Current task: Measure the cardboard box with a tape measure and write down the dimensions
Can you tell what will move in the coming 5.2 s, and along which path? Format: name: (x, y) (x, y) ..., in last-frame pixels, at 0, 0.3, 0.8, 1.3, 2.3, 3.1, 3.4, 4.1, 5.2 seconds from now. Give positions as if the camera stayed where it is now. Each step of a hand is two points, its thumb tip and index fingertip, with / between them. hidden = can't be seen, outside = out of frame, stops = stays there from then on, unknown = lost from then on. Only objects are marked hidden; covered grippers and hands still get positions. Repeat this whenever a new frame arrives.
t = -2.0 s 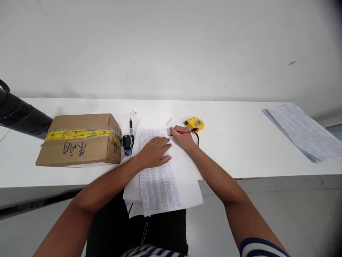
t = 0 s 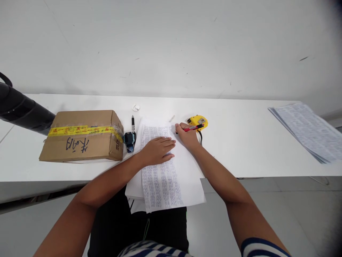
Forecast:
cardboard box with yellow tape: (84, 136) (84, 136) (84, 136) (80, 144) (94, 169) (94, 161) (93, 157) stops
yellow tape measure: (198, 122) (198, 122) (198, 120) (191, 124) (13, 160) (69, 163) (114, 160) (116, 160) (117, 157)
red pen: (189, 128) (189, 130) (169, 131) stops
left hand: (172, 155)/(176, 148) (173, 155)/(175, 147) (168, 158)/(159, 160) (109, 146)/(102, 124) (54, 175)/(34, 160) (59, 171)/(50, 151) (58, 170)/(50, 150) stops
right hand: (176, 125)/(182, 134) (175, 125)/(181, 135) (190, 123)/(191, 111) (186, 128)/(196, 121) (24, 164)/(26, 138) (74, 170)/(75, 140) (116, 169)/(115, 141) (119, 170)/(119, 141) (118, 168)/(122, 140)

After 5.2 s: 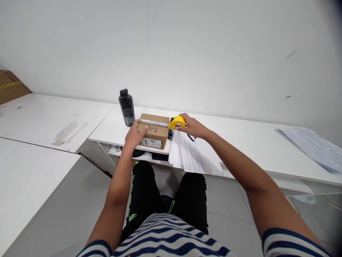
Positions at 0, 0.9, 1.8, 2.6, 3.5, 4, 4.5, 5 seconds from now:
yellow tape measure: (177, 122) (157, 122) (146, 116) (145, 115) (155, 125) (167, 138) (162, 130) (144, 115)
left hand: (146, 127)/(140, 119) (146, 137)/(141, 127) (156, 143)/(154, 140) (156, 143)/(154, 140) (155, 142)/(153, 139) (154, 141)/(152, 138) (154, 143)/(153, 138) (154, 145)/(153, 141)
right hand: (176, 128)/(177, 119) (156, 128)/(156, 117) (143, 119)/(144, 112) (144, 119)/(143, 112) (154, 129)/(151, 120) (166, 142)/(162, 130) (160, 133)/(158, 123) (142, 118)/(142, 109)

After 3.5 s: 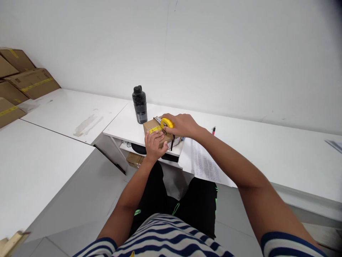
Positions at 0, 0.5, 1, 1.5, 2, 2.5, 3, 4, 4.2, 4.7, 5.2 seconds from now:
yellow tape measure: (167, 124) (179, 138) (174, 129) (156, 112) (155, 112) (142, 115) (168, 120) (147, 119) (154, 120) (185, 130) (146, 117)
left hand: (165, 141)/(163, 138) (165, 140)/(162, 137) (164, 142)/(163, 137) (164, 144)/(163, 140) (139, 145)/(135, 140) (138, 128)/(137, 122) (140, 125)/(138, 120) (141, 127)/(141, 120) (141, 127)/(142, 120) (142, 126)/(142, 120) (141, 126)/(134, 120)
right hand: (165, 127)/(163, 118) (177, 143)/(174, 130) (171, 133)/(170, 122) (153, 115)/(154, 106) (152, 121)/(154, 107) (142, 117)/(138, 108) (167, 124)/(162, 115) (146, 121)/(139, 114) (153, 124)/(147, 116) (185, 134)/(179, 123) (146, 121)/(139, 111)

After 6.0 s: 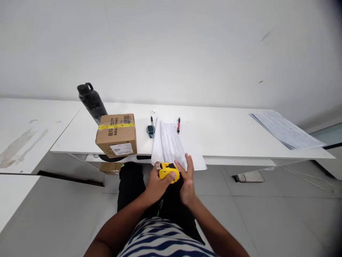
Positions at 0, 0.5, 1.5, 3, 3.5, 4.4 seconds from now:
yellow tape measure: (168, 172) (174, 144) (173, 143) (174, 143) (173, 142) (159, 129)
red pen: (178, 125) (181, 121) (191, 124) (193, 124) (194, 123) hidden
left hand: (176, 172)/(170, 169) (182, 147)/(172, 145) (179, 145)/(171, 144) (179, 143)/(171, 140) (179, 143)/(172, 140) (163, 133)/(154, 120)
right hand: (187, 178)/(177, 159) (180, 117)/(177, 120) (182, 122)/(183, 128) (184, 122)/(186, 128) (185, 123)/(187, 128) (169, 139)/(159, 118)

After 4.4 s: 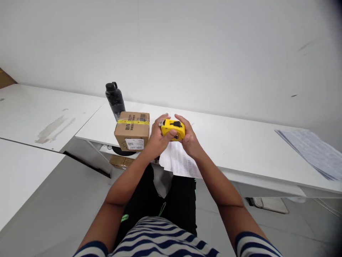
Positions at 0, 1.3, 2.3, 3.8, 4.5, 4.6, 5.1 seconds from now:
cardboard box with yellow tape: (133, 131) (135, 134) (135, 130) (134, 140) (133, 135) stops
yellow tape measure: (173, 129) (158, 122) (132, 138) (116, 122) (151, 125) (156, 127) (155, 127)
left hand: (176, 133)/(169, 120) (125, 123)/(121, 130) (140, 106)/(136, 111) (120, 130)/(115, 125) (117, 129)/(117, 122) stops
right hand: (181, 139)/(173, 119) (160, 127)/(156, 115) (124, 144)/(131, 128) (115, 126)/(110, 117) (150, 130)/(145, 122) (153, 131)/(148, 122) (153, 132)/(149, 123)

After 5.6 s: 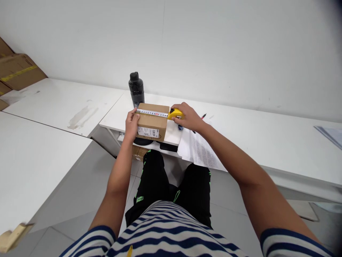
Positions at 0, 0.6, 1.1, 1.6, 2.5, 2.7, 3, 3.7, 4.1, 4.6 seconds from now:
cardboard box with yellow tape: (152, 122) (150, 119) (147, 117) stops
yellow tape measure: (175, 114) (175, 98) (204, 141) (211, 139) (206, 133) stops
red pen: (203, 117) (203, 117) (203, 117) (200, 117) (228, 122) stops
left hand: (138, 114)/(137, 108) (136, 112)/(127, 106) (197, 145)/(188, 130) (215, 142)/(206, 137) (210, 131)/(201, 131) stops
right hand: (174, 118)/(170, 109) (171, 105)/(169, 93) (207, 137)/(207, 129) (208, 116)/(200, 112) (218, 116)/(221, 124) (218, 118)/(221, 125) (219, 118)/(221, 124) stops

